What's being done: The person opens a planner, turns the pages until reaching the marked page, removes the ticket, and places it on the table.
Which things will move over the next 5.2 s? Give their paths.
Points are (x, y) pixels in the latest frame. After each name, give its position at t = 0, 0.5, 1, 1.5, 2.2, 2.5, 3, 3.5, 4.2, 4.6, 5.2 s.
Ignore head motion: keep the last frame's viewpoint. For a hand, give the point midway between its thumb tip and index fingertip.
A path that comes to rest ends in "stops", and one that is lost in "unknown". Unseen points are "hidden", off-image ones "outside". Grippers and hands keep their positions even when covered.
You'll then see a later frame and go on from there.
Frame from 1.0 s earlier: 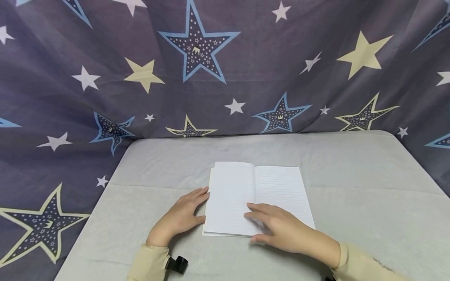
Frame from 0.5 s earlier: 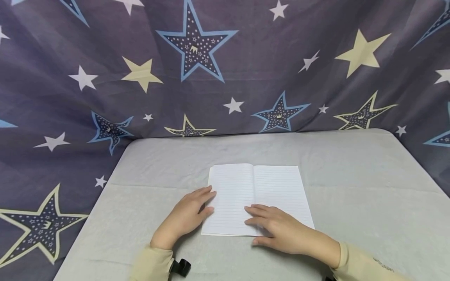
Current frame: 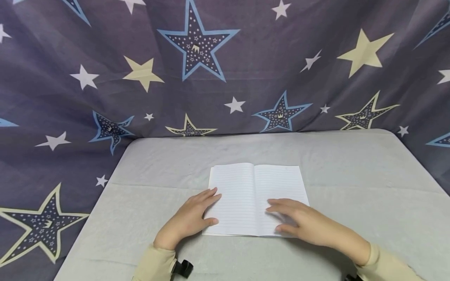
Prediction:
right hand: (266, 220) (294, 220) (293, 219) (288, 207) (275, 183) (250, 202) (243, 224) (255, 224) (295, 218) (291, 214) (278, 191)

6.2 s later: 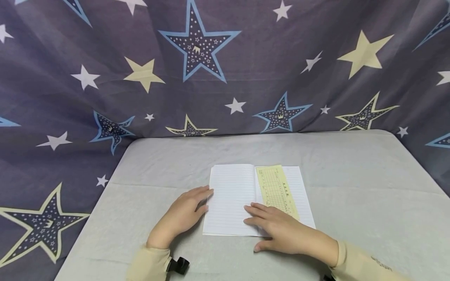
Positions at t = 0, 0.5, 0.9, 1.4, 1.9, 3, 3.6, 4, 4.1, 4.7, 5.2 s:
lined planner notebook: (256, 201) (256, 201) (256, 201) (256, 201) (256, 201) (256, 201) (256, 201) (256, 201) (256, 201) (258, 198) (274, 197)
yellow paper ticket: (276, 191) (276, 191) (276, 191) (275, 195) (275, 195) (323, 174) stops
left hand: (207, 198) (217, 209) stops
right hand: (244, 234) (246, 228) (264, 189) (271, 169) (272, 168) (319, 149) (323, 149) (304, 179) (301, 186) (299, 206) (299, 206)

